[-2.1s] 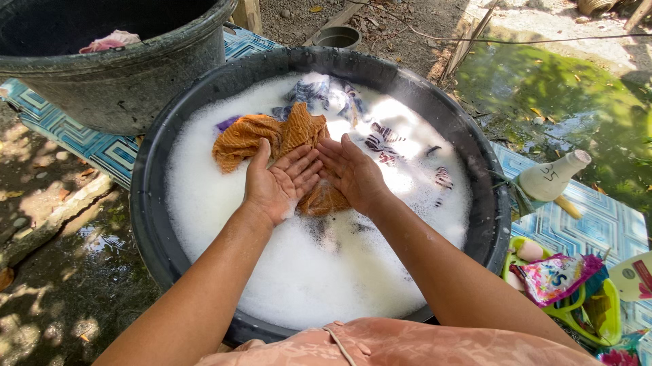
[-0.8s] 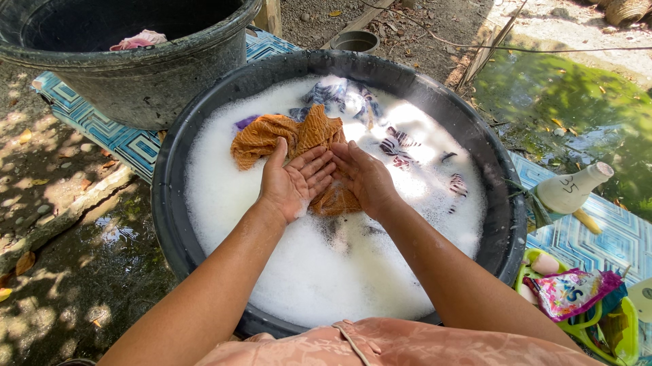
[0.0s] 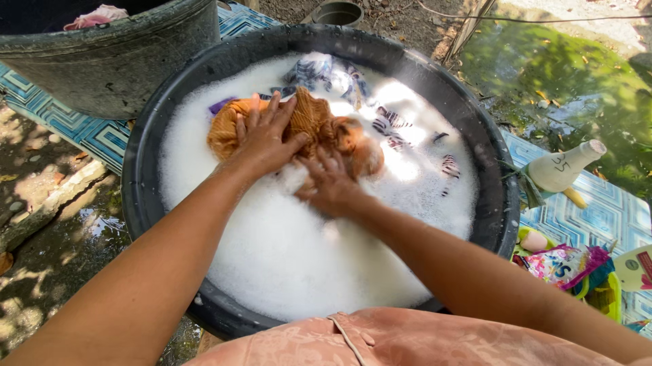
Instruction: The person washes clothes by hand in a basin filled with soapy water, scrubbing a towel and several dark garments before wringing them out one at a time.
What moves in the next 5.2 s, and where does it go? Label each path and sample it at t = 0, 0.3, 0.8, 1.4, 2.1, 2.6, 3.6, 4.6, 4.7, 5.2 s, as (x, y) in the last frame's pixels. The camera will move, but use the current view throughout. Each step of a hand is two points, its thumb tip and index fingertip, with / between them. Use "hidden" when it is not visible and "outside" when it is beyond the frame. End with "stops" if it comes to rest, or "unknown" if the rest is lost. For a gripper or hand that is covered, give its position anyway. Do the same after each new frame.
orange towel: (301, 124) (314, 118) (319, 145) (355, 144) (380, 141) (351, 159) (326, 162) (329, 155) (341, 155) (331, 138)
left hand: (306, 138)/(293, 99) (320, 145)/(306, 123) (298, 186)/(297, 164) (362, 81)/(365, 66) (382, 84)/(397, 98) (355, 90)/(360, 116) (346, 106)/(360, 119) (298, 22)/(313, 41) (334, 50)/(339, 52) (280, 28)/(305, 36)
right hand: (295, 194)/(301, 156) (341, 158)/(346, 144) (351, 202)/(356, 194) (396, 115)/(383, 102) (397, 82)/(380, 84) (375, 102)/(392, 75) (319, 127)/(333, 107) (357, 130)/(367, 83) (346, 126)/(363, 53) (337, 83)/(333, 65)

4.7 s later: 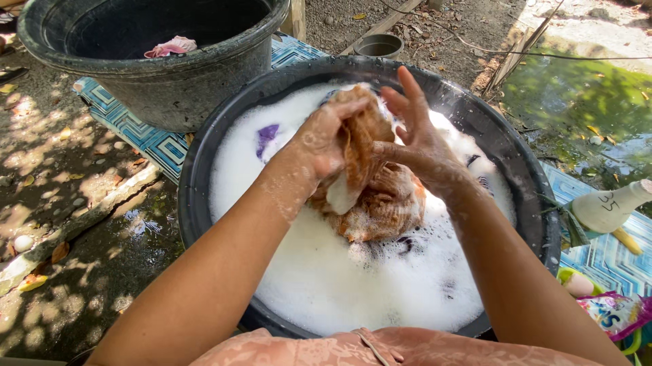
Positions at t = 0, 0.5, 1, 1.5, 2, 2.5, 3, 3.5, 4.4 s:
orange towel: (369, 178) (360, 162) (365, 186) (365, 183) (371, 169) (376, 193) (362, 176) (357, 140) (402, 173)
left hand: (368, 86)/(371, 86) (320, 65)/(341, 71) (399, 136)/(407, 149) (348, 140)/(350, 148) (340, 108)/(352, 117) (384, 126)/(394, 137) (340, 129)/(325, 130) (338, 203)/(330, 193) (336, 180)/(341, 180)
right hand: (375, 153)/(393, 87) (369, 115)/(367, 99) (388, 138)/(370, 137) (405, 121)/(435, 95) (370, 125)/(366, 118) (346, 152)/(346, 158) (391, 139)/(408, 112) (368, 178)/(367, 155) (502, 73)/(465, 95)

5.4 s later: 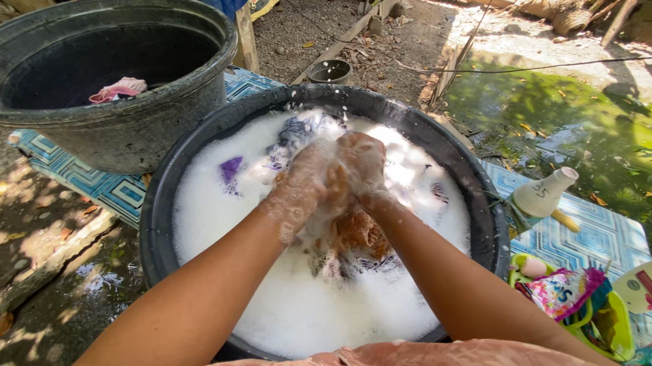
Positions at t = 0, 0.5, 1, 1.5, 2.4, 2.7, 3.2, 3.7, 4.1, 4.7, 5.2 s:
orange towel: (346, 208) (342, 199) (294, 163) (345, 199) (328, 178) (334, 180) (299, 194) (308, 167) (298, 158) (315, 180) (327, 169)
left hand: (356, 156)/(360, 159) (340, 166)/(341, 149) (263, 54)/(266, 70) (346, 141)/(355, 141) (310, 220)/(304, 203) (303, 219)/(301, 213) (328, 100)/(331, 109) (305, 49)/(310, 74) (127, 30)/(153, 46) (312, 136)/(329, 116) (332, 134)/(333, 133)
right hand: (338, 145)/(345, 141) (357, 151)/(366, 155) (334, 181)/(332, 185) (348, 156)/(325, 157) (338, 226)/(324, 214) (337, 207)/(340, 191) (306, 166)/(309, 159) (325, 146)/(323, 151) (431, 162)/(422, 163) (320, 135)/(308, 136) (351, 87)/(340, 101)

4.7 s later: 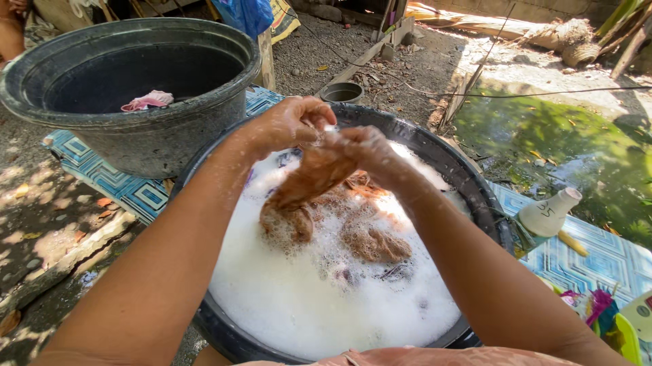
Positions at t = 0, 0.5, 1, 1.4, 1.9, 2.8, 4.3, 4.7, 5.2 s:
orange towel: (321, 183) (333, 173) (343, 150) (329, 182) (325, 179) (323, 198) (319, 170) (346, 191) (320, 200)
left hand: (320, 143)/(336, 125) (338, 141)/(339, 141) (295, 84)/(309, 90) (329, 115)/(332, 123) (296, 92)/(312, 102) (304, 115)/(311, 130) (249, 67)/(252, 83) (361, 147)/(352, 131) (322, 92)/(317, 100)
right hand: (327, 141)/(316, 143) (357, 100)/(346, 112) (406, 87)/(396, 86) (350, 130)/(341, 133) (348, 138)/(344, 147) (350, 175)/(346, 162) (422, 153)/(412, 153) (355, 126)/(351, 126) (304, 179)/(304, 172)

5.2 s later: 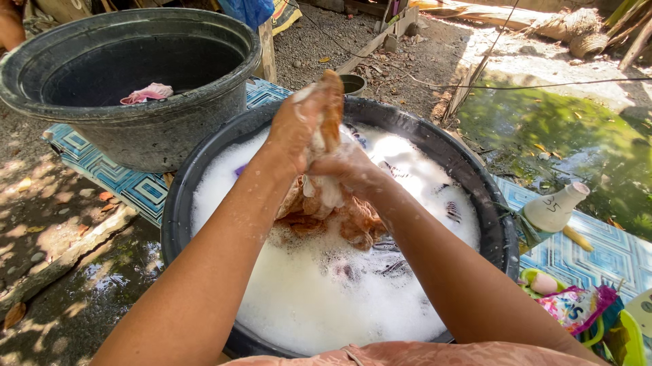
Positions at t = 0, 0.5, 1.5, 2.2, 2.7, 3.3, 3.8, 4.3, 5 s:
orange towel: (326, 193) (340, 156) (318, 161) (340, 172) (326, 156) (317, 99) (301, 93) (327, 130) (329, 140)
left hand: (329, 83)/(323, 91) (218, 62)/(239, 89) (187, 40)/(212, 59) (339, 142)/(323, 92) (332, 138)/(326, 136) (262, 85)/(265, 72) (280, 48)/(282, 33) (340, 176)/(325, 133) (288, 148)/(279, 110)
right hand: (309, 172)/(310, 164) (397, 141)/(396, 135) (315, 152)/(318, 147) (364, 104)/(351, 94) (374, 111)/(378, 79) (423, 139)/(429, 136) (379, 167)/(394, 124) (335, 67)/(325, 75) (429, 117)/(414, 117)

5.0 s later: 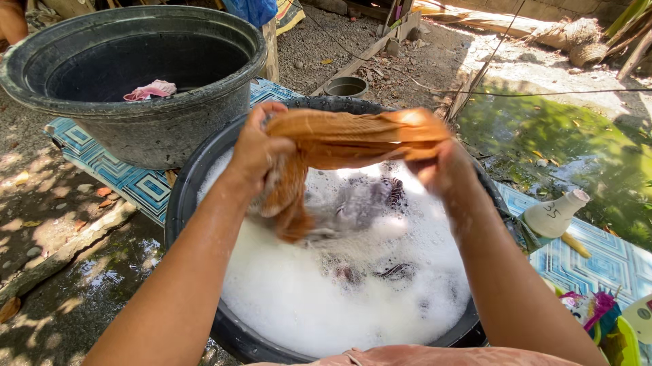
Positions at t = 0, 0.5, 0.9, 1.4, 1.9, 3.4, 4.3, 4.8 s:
orange towel: (331, 144) (341, 179) (344, 201) (353, 193) (348, 212) (330, 229) (348, 216) (329, 238)
left hand: (291, 152)/(281, 113) (363, 140)/(353, 109) (383, 154)/(358, 120) (366, 139)/(362, 127) (364, 160)/(370, 144) (365, 165)/(359, 150) (383, 162)/(384, 149) (365, 167)/(367, 154)
right hand: (432, 122)/(416, 122) (336, 185)/(321, 171) (353, 180)/(330, 185) (352, 186)/(330, 173) (347, 196)/(327, 188) (329, 204)/(324, 184) (347, 192)/(324, 192) (332, 189)/(329, 185)

